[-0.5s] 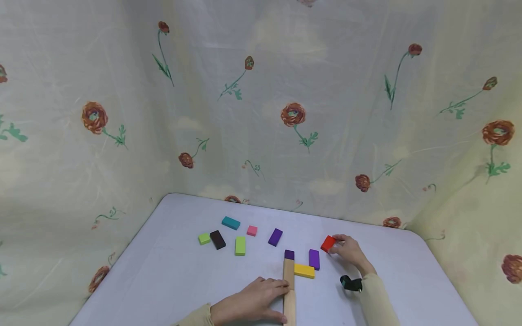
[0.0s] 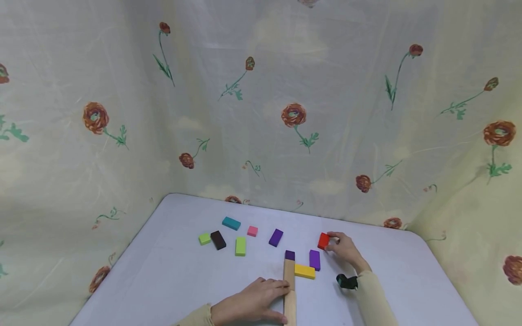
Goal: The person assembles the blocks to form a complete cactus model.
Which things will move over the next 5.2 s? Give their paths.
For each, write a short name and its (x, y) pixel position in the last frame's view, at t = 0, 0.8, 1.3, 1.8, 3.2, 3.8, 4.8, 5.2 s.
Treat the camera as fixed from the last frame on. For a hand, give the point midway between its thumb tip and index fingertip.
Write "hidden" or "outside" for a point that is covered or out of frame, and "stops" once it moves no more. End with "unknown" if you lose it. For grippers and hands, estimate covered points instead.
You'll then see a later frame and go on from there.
right hand: (328, 236) (323, 234) (320, 235) (319, 237) (321, 240) stops

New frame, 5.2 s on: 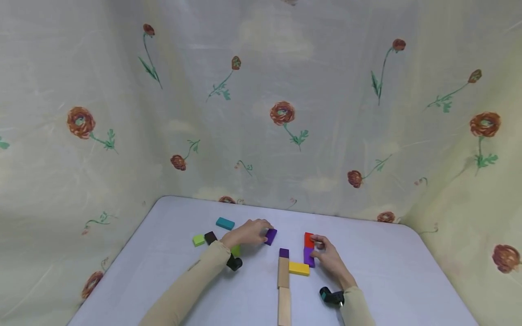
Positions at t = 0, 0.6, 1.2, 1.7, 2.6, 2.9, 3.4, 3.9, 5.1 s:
long dark purple block: (270, 236) (271, 234) (272, 235) (279, 234) (283, 239) stops
left hand: (275, 230) (277, 228) (278, 228) (285, 228) (289, 233) (290, 235) (289, 236) (288, 235) (246, 231)

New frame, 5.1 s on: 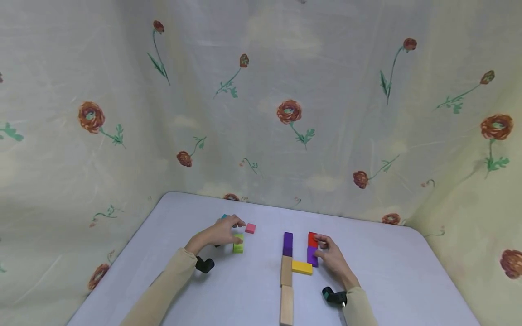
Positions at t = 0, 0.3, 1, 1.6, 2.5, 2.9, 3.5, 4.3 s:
long lime green block: (238, 244) (239, 244) (242, 246) (257, 246) (274, 231) (277, 225) (284, 223) (289, 225)
left hand: (250, 229) (247, 234) (249, 239) (263, 240) (278, 225) (281, 221) (287, 218) (292, 220)

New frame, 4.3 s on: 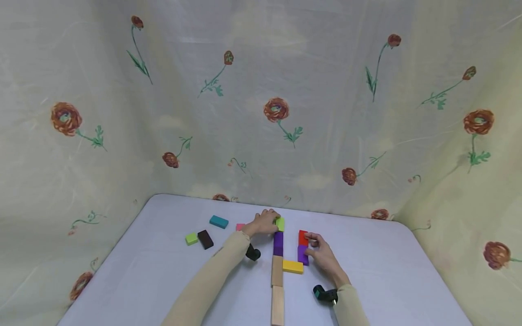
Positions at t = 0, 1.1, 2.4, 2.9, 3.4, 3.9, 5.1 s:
small pink block: (241, 227) hidden (240, 228) (241, 228) (241, 228) (251, 224) (272, 215)
left hand: (283, 219) (273, 218) (246, 223) (246, 223) (246, 224) (255, 220) (275, 211)

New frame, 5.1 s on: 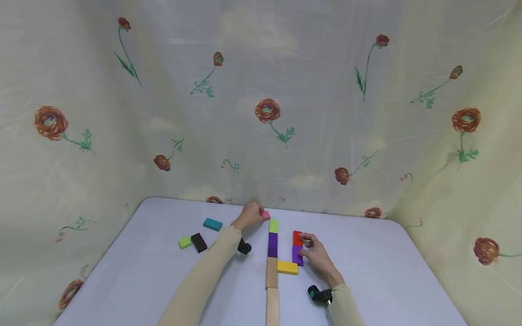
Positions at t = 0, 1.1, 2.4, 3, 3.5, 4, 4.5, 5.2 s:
left hand: (269, 212) (275, 211) (271, 207) (265, 224) (243, 241) (214, 231) (210, 235) (216, 238)

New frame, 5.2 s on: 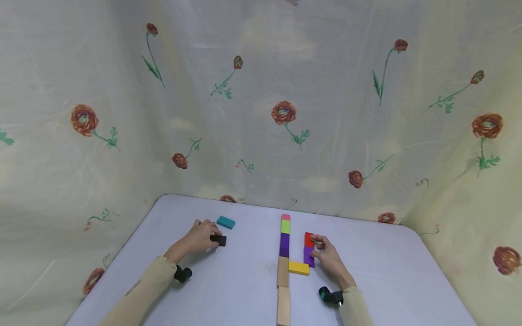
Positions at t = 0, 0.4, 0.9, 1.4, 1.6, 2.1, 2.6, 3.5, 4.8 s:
dark brown block: (219, 240) (228, 241) (251, 244) (265, 244) (268, 243) stops
left hand: (229, 236) (237, 237) (258, 239) (272, 240) (275, 239) (278, 238) (280, 238) (275, 229) (236, 219)

